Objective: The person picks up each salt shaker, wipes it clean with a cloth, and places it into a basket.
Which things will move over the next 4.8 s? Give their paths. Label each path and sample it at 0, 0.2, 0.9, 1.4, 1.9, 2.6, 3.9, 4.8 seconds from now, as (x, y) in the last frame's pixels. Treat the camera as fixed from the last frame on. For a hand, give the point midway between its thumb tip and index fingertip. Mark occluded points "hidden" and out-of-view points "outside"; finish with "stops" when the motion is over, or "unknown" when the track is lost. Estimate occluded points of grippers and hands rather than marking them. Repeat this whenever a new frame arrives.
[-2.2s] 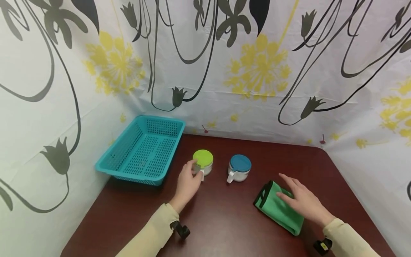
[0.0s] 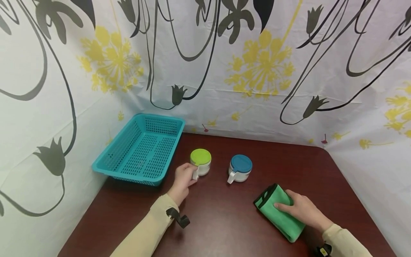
salt shaker with lime green lid: (200, 161) (201, 161) (205, 164) (207, 167) (217, 174) (222, 185) (224, 186) (219, 197)
folded green cloth: (280, 213) (280, 213) (281, 213) (276, 188) (276, 169) (236, 166) (244, 174) (239, 183)
left hand: (201, 169) (203, 168) (203, 174) (204, 175) (209, 183) (216, 191) (217, 194) (219, 194)
right hand: (284, 198) (282, 203) (282, 202) (282, 186) (277, 172) (241, 171) (249, 179) (237, 187)

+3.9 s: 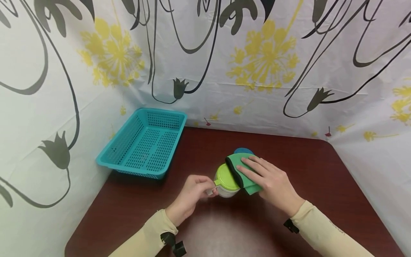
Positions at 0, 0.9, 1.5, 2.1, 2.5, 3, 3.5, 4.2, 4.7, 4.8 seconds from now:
salt shaker with lime green lid: (226, 181) (220, 191) (225, 182) (228, 181) (221, 190) (222, 188) (228, 182) stops
folded green cloth: (245, 172) (236, 181) (244, 174) (247, 169) (234, 181) (238, 179) (249, 173) (254, 167) (248, 173) (248, 174)
right hand: (251, 173) (239, 181) (249, 176) (252, 171) (238, 181) (244, 180) (256, 175) (260, 166) (252, 174) (252, 176)

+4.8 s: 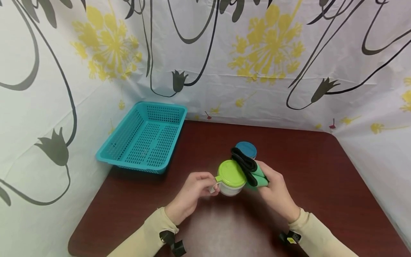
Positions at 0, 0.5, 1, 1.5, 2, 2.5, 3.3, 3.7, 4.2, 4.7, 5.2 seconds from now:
salt shaker with lime green lid: (231, 178) (229, 173) (230, 176) (231, 178) (230, 178) (228, 177) (231, 183) (232, 186) (231, 186) (232, 187) (234, 191)
folded green cloth: (250, 169) (249, 187) (250, 186) (255, 163) (252, 172) (251, 185) (253, 170) (252, 169) (253, 181) (255, 186) (251, 171)
right hand: (255, 171) (253, 181) (251, 177) (259, 163) (252, 172) (250, 179) (255, 169) (254, 166) (249, 177) (248, 180) (254, 169)

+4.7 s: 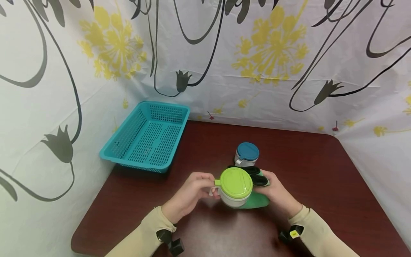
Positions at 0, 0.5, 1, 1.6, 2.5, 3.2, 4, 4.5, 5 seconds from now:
salt shaker with lime green lid: (235, 187) (237, 191) (237, 192) (237, 192) (246, 211) (244, 205) (242, 202) (242, 202) (241, 199)
folded green cloth: (257, 187) (254, 172) (255, 175) (256, 184) (247, 177) (245, 179) (244, 179) (250, 171) (247, 173)
left hand: (219, 188) (219, 192) (219, 192) (219, 191) (226, 204) (224, 200) (222, 197) (222, 198) (222, 194)
right hand: (250, 181) (256, 169) (255, 172) (249, 182) (249, 173) (245, 180) (242, 187) (252, 169) (249, 174)

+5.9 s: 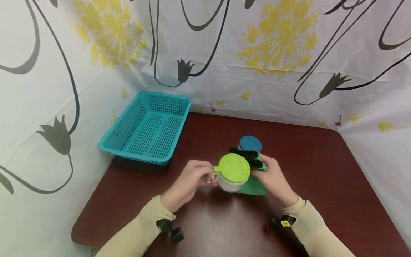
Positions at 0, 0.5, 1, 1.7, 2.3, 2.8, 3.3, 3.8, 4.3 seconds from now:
salt shaker with lime green lid: (233, 172) (227, 160) (227, 156) (228, 152) (223, 153) (226, 152) (225, 150) (226, 151) (238, 170)
folded green cloth: (253, 173) (251, 163) (244, 176) (245, 180) (243, 166) (245, 171) (244, 179) (256, 166) (250, 187)
left hand: (217, 175) (216, 167) (216, 168) (216, 164) (217, 167) (216, 167) (214, 162) (213, 163) (222, 174)
right hand: (250, 163) (255, 163) (239, 182) (238, 186) (242, 176) (239, 182) (239, 188) (260, 162) (257, 172)

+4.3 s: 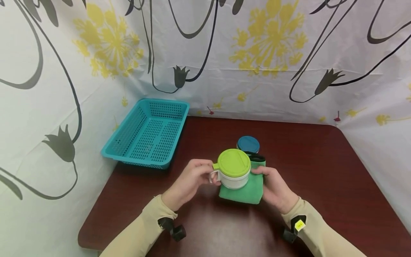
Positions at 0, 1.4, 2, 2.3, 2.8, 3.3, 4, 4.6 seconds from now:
salt shaker with lime green lid: (233, 168) (226, 167) (224, 162) (224, 162) (228, 171) (227, 169) (226, 166) (227, 161)
folded green cloth: (247, 185) (244, 178) (232, 194) (231, 197) (244, 185) (244, 184) (233, 200) (238, 197)
left hand: (218, 173) (212, 173) (210, 170) (210, 170) (212, 177) (212, 175) (213, 174) (215, 169)
right hand: (253, 170) (248, 168) (242, 186) (238, 192) (249, 176) (251, 175) (240, 193) (247, 190)

